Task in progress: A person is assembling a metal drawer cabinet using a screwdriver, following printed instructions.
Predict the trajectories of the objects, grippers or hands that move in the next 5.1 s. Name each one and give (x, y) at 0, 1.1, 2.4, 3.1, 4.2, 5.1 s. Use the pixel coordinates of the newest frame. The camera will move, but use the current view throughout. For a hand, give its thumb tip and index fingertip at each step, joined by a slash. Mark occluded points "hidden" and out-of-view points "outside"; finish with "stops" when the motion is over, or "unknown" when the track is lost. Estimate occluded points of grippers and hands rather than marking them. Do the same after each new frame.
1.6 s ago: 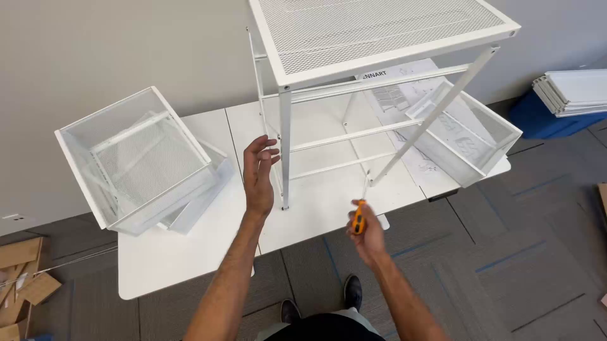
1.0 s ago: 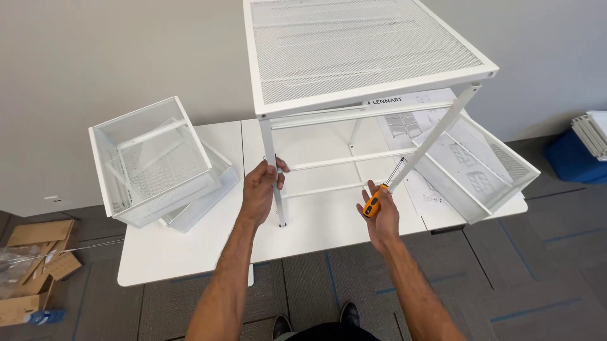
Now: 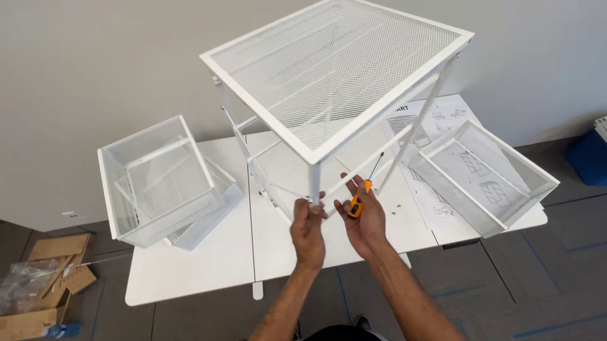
orange-handled screwdriver: (365, 188) (355, 216) (394, 225) (417, 175) (409, 174) (411, 170)
white metal cabinet frame with mesh top: (327, 118) (305, 122) (310, 107) stops
left hand: (311, 205)/(318, 204) (237, 137)/(238, 124) (269, 201)/(262, 190) (355, 161)/(359, 156) (362, 160)/(365, 158) (362, 158)/(365, 156)
right hand: (361, 185)/(353, 177) (328, 218)/(340, 220) (401, 220)/(383, 222) (422, 189)/(418, 175) (410, 190)/(413, 167) (414, 182)/(418, 164)

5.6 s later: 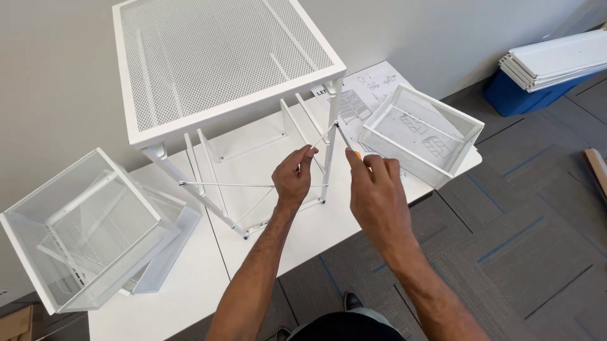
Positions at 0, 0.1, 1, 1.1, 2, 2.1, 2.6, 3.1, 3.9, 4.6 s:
right hand: (356, 170)/(351, 151) (363, 170)/(351, 150) (365, 158)/(364, 145) (363, 162)/(358, 144) (361, 165)/(369, 143) (365, 159)/(367, 161) (362, 162)/(364, 159) (363, 158)/(371, 150) (366, 161)/(367, 152) (362, 164)/(372, 143)

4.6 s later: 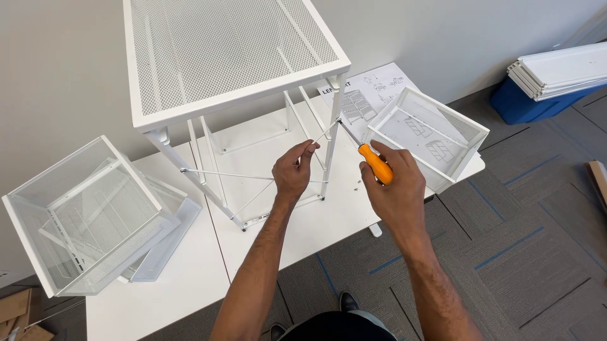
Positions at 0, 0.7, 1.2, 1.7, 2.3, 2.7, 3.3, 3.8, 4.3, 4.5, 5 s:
right hand: (364, 163)/(375, 143) (372, 156)/(371, 146) (373, 154)/(375, 149) (368, 165)/(371, 147) (359, 171)/(369, 147) (374, 168)/(374, 145) (361, 163)/(372, 148) (368, 157)/(370, 151) (368, 161)/(371, 150) stops

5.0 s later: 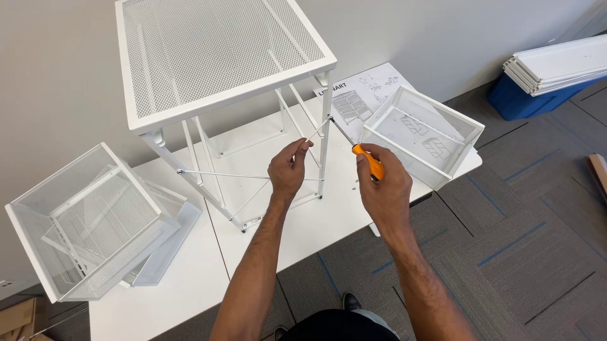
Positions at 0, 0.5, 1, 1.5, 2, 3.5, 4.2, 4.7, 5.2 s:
orange-handled screwdriver: (358, 150) (356, 154) (359, 159) (373, 190) (370, 208) (350, 209) (339, 201) stops
small dark screw: (331, 118) (331, 120) (334, 124) (350, 161) (354, 191) stops
left hand: (305, 143)/(308, 141) (305, 143)/(308, 141) (305, 143)/(307, 141) (304, 148)/(295, 131) (338, 200)/(334, 195) (301, 164)/(292, 151) (307, 180)/(307, 175) (303, 179)/(311, 182) (305, 177)/(310, 181)
right hand: (359, 157)/(362, 147) (358, 163)/(360, 150) (360, 167)/(361, 155) (377, 197)/(376, 188) (376, 212)/(373, 210) (352, 214)/(349, 214) (344, 206)/(339, 207) (339, 207)/(335, 208) (336, 207)/(345, 198)

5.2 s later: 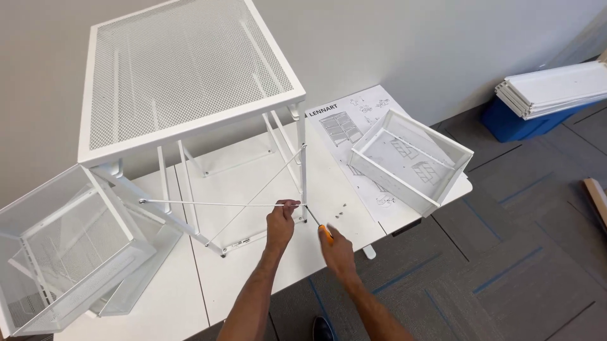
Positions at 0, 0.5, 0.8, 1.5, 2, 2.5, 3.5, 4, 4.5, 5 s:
right hand: (319, 232)/(329, 222) (323, 235)/(326, 227) (321, 229)/(314, 240) (319, 231)/(306, 240) (320, 234)/(313, 234) (317, 235)/(320, 227) (316, 235)/(317, 236) (321, 238)/(321, 228) (325, 221)/(318, 225) (324, 227)/(317, 232)

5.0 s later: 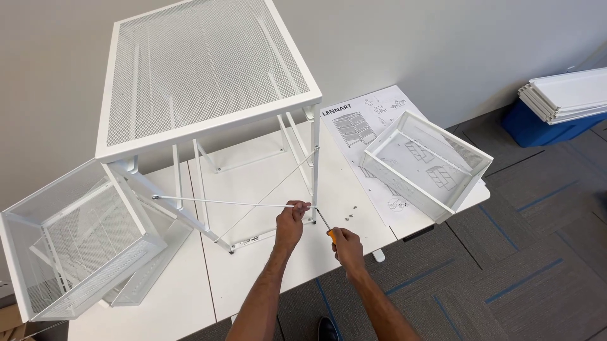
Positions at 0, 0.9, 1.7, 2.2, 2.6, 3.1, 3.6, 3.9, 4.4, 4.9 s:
right hand: (335, 229)/(327, 233) (328, 233)/(332, 220) (332, 233)/(337, 222) (327, 232)/(323, 245) (327, 237)/(321, 242) (330, 232)/(334, 237) (320, 231)/(318, 245) (327, 232)/(329, 237) (331, 236)/(333, 234) (330, 241)/(332, 238)

